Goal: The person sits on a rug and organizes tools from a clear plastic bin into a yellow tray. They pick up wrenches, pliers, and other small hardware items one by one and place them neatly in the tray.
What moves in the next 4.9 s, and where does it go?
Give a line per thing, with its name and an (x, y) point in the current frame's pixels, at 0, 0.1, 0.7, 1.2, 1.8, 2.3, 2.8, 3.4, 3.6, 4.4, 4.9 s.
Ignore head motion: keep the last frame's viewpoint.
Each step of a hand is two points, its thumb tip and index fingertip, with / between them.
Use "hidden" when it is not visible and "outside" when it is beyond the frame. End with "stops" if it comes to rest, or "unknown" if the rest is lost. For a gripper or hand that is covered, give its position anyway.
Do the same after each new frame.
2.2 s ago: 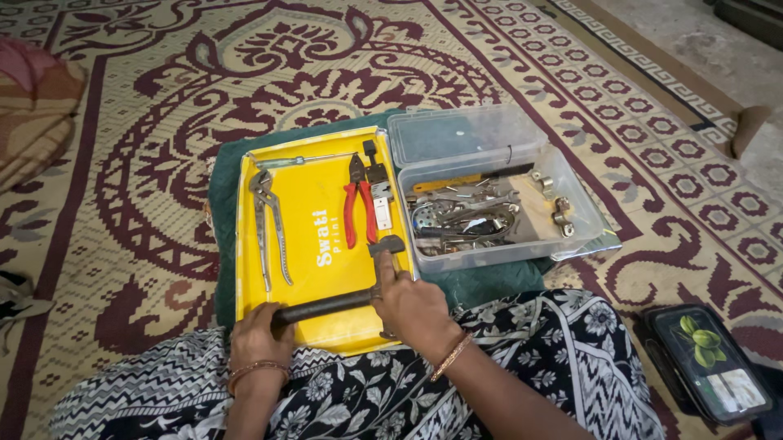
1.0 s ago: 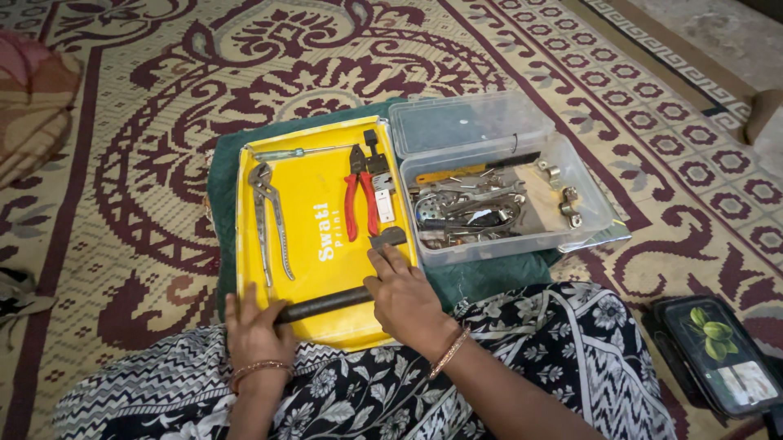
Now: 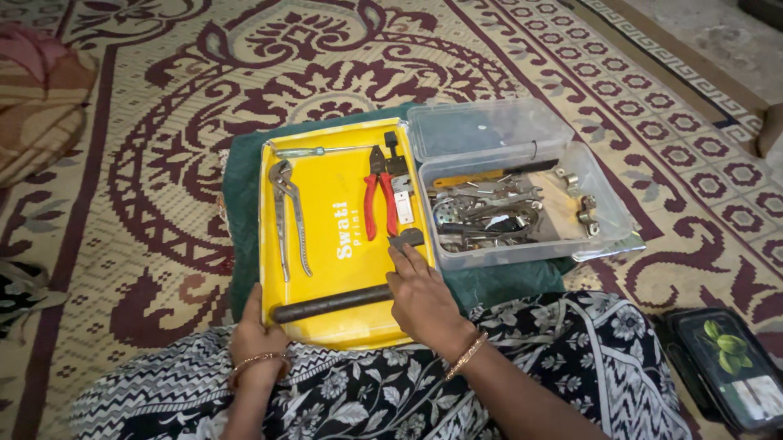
left hand: (272, 320)/(255, 282) (270, 326)/(256, 286) (288, 314)/(267, 286) (307, 310)/(301, 304) (313, 349)/(284, 290) (294, 368)/(297, 290) (335, 350)/(307, 293) (395, 291)/(364, 253) (413, 265)/(392, 227) (439, 204)/(440, 187) (441, 204)/(442, 192)
right hand: (402, 297)/(396, 282) (402, 297)/(394, 283) (401, 298)/(381, 276) (402, 298)/(379, 286) (391, 317)/(378, 279) (391, 351)/(380, 279) (382, 328)/(380, 277) (401, 285)/(394, 246) (420, 261)/(413, 229) (466, 207)/(458, 190) (489, 201)/(473, 192)

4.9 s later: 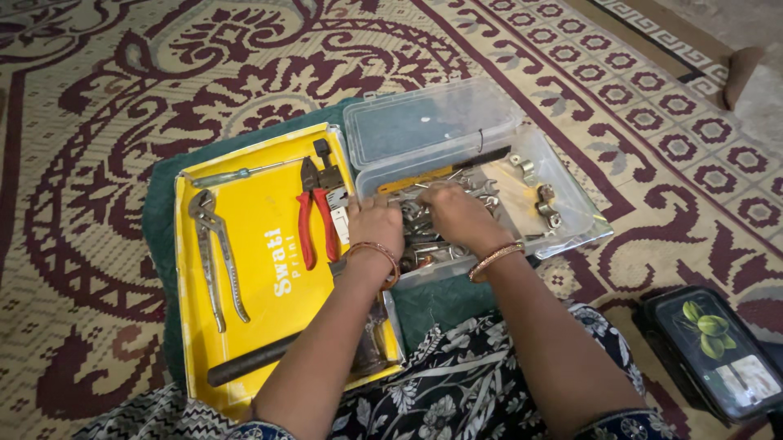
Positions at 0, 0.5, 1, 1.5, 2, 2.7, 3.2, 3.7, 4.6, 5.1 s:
small open-ended wrench: hidden hidden hidden hidden hidden (429, 192) (416, 182) (400, 187) (390, 184) (381, 192)
left hand: (390, 217)/(391, 205) (392, 216)/(393, 208) (395, 221)/(406, 208) (392, 224)/(403, 209) (392, 227)/(403, 207) (392, 222)/(402, 198) (389, 226)/(392, 177) (397, 217)/(391, 179) (391, 216)/(387, 178) (382, 215)/(378, 184)
right hand: (438, 210)/(421, 202) (431, 214)/(429, 213) (432, 215)/(430, 215) (437, 209)/(430, 203) (426, 211)/(427, 193) (426, 196)/(430, 193) (421, 184)/(423, 178) (406, 189)/(405, 177) (404, 201)/(399, 179) (388, 202)/(382, 181)

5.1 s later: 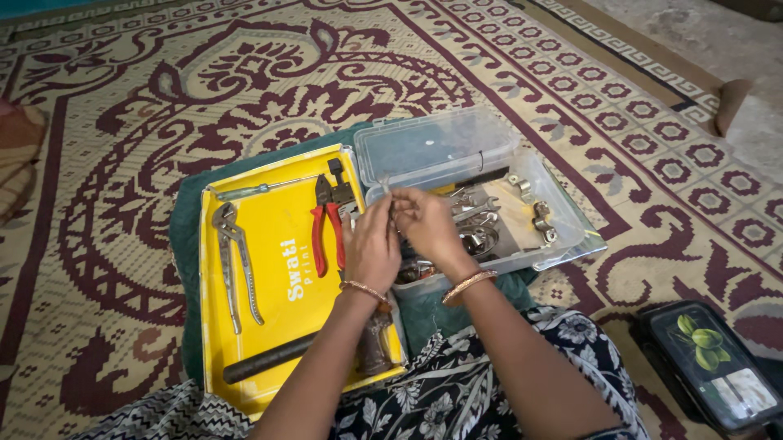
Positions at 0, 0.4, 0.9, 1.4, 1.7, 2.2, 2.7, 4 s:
small open-ended wrench: (390, 203) (369, 215) (337, 233) (314, 253) (310, 256) (298, 266) stops
left hand: (390, 225)/(387, 195) (370, 236)/(366, 206) (338, 257)/(335, 228) (320, 271)/(317, 249) (319, 283)/(311, 255) (305, 288)/(299, 265) (308, 290)/(303, 268) (302, 298)/(294, 273)
right hand: (396, 212)/(391, 192) (376, 226)/(371, 204) (349, 254)/(341, 227) (335, 279)/(319, 247) (333, 289)/(311, 251) (318, 297)/(304, 283) (327, 306)/(311, 296) (321, 308)/(301, 281)

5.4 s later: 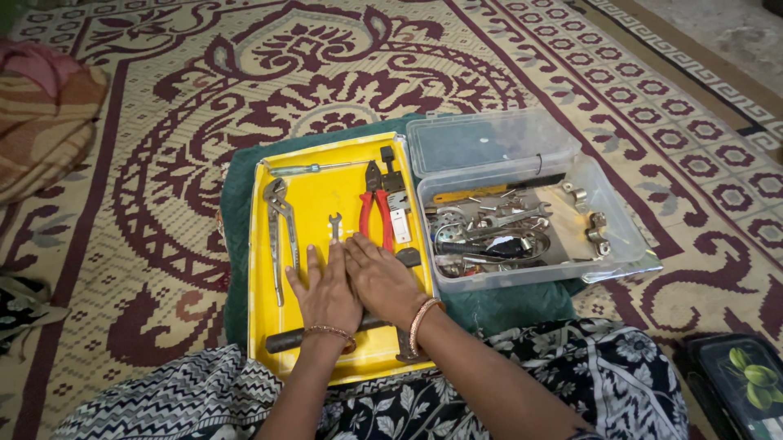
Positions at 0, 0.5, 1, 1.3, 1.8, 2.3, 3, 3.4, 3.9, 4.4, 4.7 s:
small open-ended wrench: (335, 240) (323, 231) (311, 227) (301, 224) (295, 216) (294, 206) (293, 200) stops
left hand: (349, 280)/(336, 245) (343, 270)/(329, 237) (334, 264)/(318, 234) (334, 257)/(308, 227) (337, 262)/(303, 222) (338, 253)/(302, 209) (336, 252)/(299, 201) (338, 257)/(310, 215) (336, 258)/(311, 213) (339, 247)/(313, 206) (355, 236)/(332, 197)
right hand: (357, 279)/(345, 249) (356, 278)/(344, 249) (351, 271)/(339, 243) (352, 272)/(337, 243) (353, 272)/(336, 246) (352, 270)/(335, 244) (353, 271)/(335, 245) (354, 271)/(336, 243) (354, 271)/(337, 243) (365, 265)/(343, 232) (378, 259)/(359, 222)

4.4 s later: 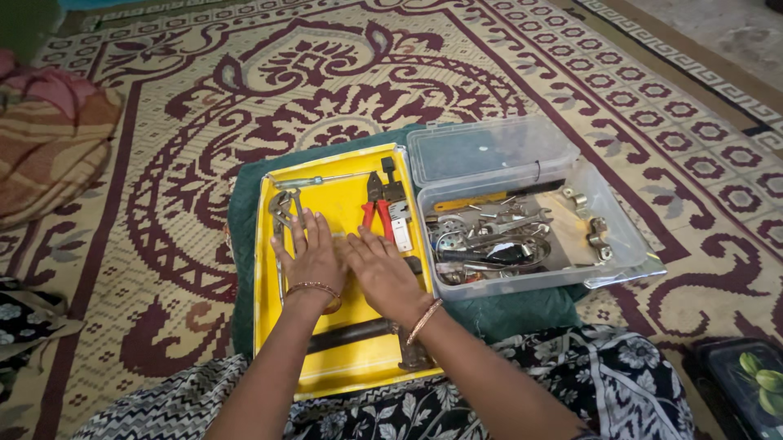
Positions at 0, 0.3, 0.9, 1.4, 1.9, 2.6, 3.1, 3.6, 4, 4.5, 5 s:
silver open-ended wrench: (521, 221) (521, 221) (521, 221) (521, 221) (521, 221) (521, 221) (521, 221) (515, 219) (510, 215) (504, 217) (495, 214)
left hand: (342, 255)/(316, 215) (357, 244)/(334, 205) (404, 235)/(384, 195) (433, 240)/(420, 201) (441, 233)/(439, 201) (450, 236)/(450, 229) (452, 235)/(450, 230) (450, 239)/(451, 238) (451, 240)/(450, 235) (451, 240)/(450, 235) (454, 239)/(455, 229)
right hand: (367, 272)/(345, 240) (380, 267)/(361, 230) (425, 256)/(407, 220) (448, 255)/(436, 219) (459, 250)/(453, 218) (468, 248)/(468, 228) (473, 247)/(479, 237) (475, 244)/(486, 227) (473, 239)/(482, 226) (468, 233)/(479, 227) (463, 225)/(473, 230)

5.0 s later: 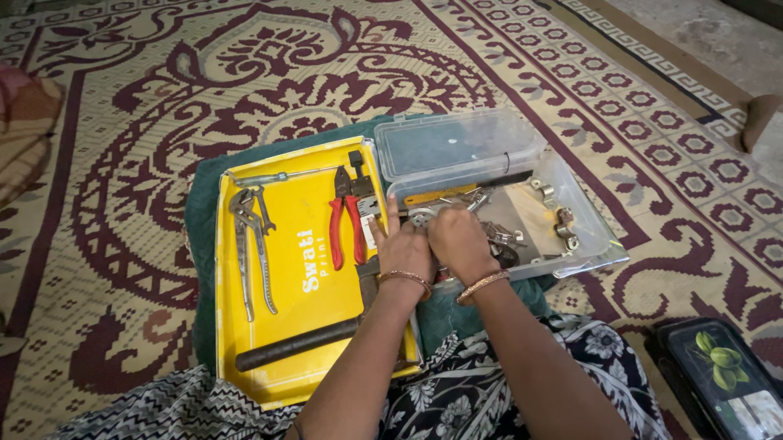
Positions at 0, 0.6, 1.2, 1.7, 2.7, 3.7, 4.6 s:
silver open-ended wrench: (462, 210) (460, 207) (459, 209) (458, 209) (440, 212) (424, 210) (417, 210)
left hand: (423, 236)/(424, 226) (424, 236)/(424, 215) (421, 237)/(423, 224) (423, 239)/(423, 227) (419, 231)/(418, 211) (425, 233)/(424, 211) (420, 226)/(409, 214)
right hand: (433, 222)/(443, 226) (428, 223)/(436, 227) (437, 225)/(441, 228) (434, 230)/(435, 225) (437, 225)/(435, 218) (426, 214)/(429, 215) (412, 212)/(414, 190)

